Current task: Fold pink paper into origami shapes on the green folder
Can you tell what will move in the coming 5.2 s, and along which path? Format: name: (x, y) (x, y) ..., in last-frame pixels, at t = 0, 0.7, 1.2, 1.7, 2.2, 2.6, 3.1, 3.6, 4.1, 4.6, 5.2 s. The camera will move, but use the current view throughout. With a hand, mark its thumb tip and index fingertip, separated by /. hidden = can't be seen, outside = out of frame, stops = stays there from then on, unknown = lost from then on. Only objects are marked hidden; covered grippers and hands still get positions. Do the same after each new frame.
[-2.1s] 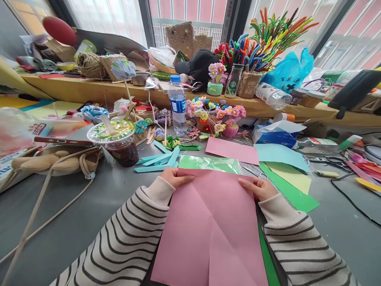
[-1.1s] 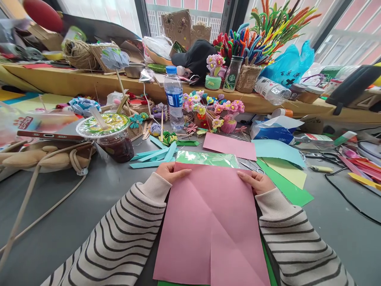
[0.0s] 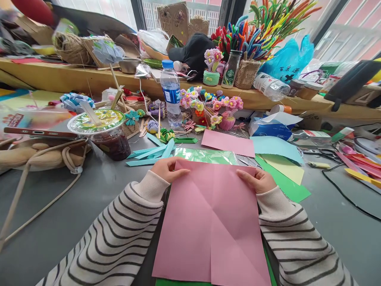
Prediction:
creased pink paper square: (213, 214) (217, 209) (216, 206) (217, 205) (217, 208) (216, 207) stops
left hand: (191, 170)/(189, 163) (211, 160)/(211, 159) (213, 156)/(211, 157) (216, 156)/(212, 156) (216, 155)/(212, 158) stops
right hand: (238, 171)/(237, 172) (234, 159)/(231, 151) (220, 155)/(218, 159) (221, 156)/(218, 160) stops

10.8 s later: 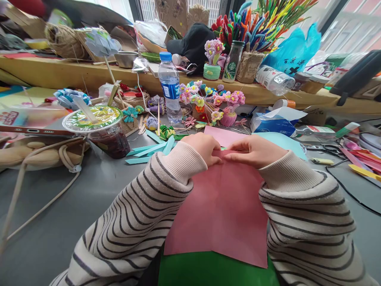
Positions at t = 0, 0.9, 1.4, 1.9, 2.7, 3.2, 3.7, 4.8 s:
creased pink paper square: (217, 200) (218, 192) (214, 202) (215, 207) (213, 214) (214, 213) (214, 211) (215, 207)
left hand: (223, 162)/(217, 157) (219, 156)/(209, 152) (197, 158)/(191, 145) (196, 172)/(185, 179) (198, 175)/(198, 170) (198, 174)/(198, 168) unknown
right hand: (226, 158)/(223, 161) (241, 154)/(240, 149) (235, 172)/(234, 171) (237, 173)/(235, 177) (237, 174)/(237, 178) (236, 176)/(236, 177) (237, 175)/(237, 177) (239, 174)/(240, 178)

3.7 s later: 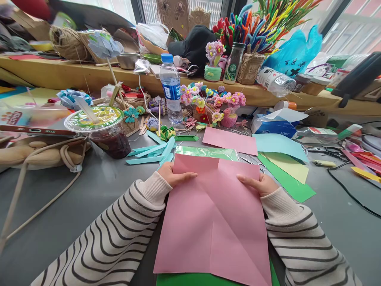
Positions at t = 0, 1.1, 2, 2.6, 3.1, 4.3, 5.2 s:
creased pink paper square: (214, 212) (215, 209) (216, 206) (219, 202) (217, 198) (217, 187) (219, 181)

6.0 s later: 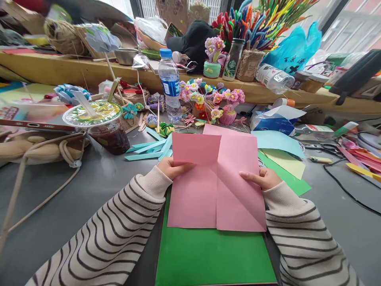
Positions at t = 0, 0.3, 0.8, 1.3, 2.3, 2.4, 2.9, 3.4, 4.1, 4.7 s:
creased pink paper square: (217, 178) (217, 181) (218, 181) (219, 173) (218, 171) (218, 171) (218, 173) (218, 172) (217, 166) (218, 172)

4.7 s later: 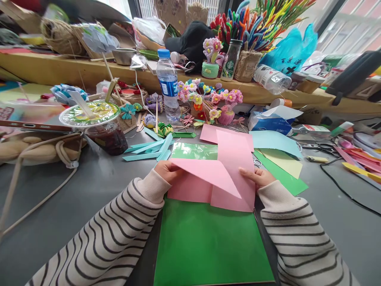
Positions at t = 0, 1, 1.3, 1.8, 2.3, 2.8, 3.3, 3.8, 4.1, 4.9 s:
creased pink paper square: (216, 172) (217, 163) (211, 176) (205, 177) (203, 175) (206, 176) (204, 176) stops
small clear pink ruler: hidden hidden (252, 178) (260, 182) (271, 173) (258, 166) (231, 160) (220, 172) (221, 182) (210, 186)
left hand: (191, 168)/(191, 167) (193, 167)/(190, 173) (191, 172)/(185, 180) (184, 175)/(175, 186) (182, 175)/(174, 186) (185, 173)/(181, 183) (182, 172)/(179, 182) unknown
right hand: (237, 170)/(238, 174) (239, 170)/(239, 173) (247, 166)/(252, 155) (260, 182)/(257, 173) (278, 177)/(272, 172) (259, 165)/(256, 160) (228, 167)/(227, 154) (222, 170)/(208, 170) (219, 179)/(209, 179) (206, 188)/(206, 167)

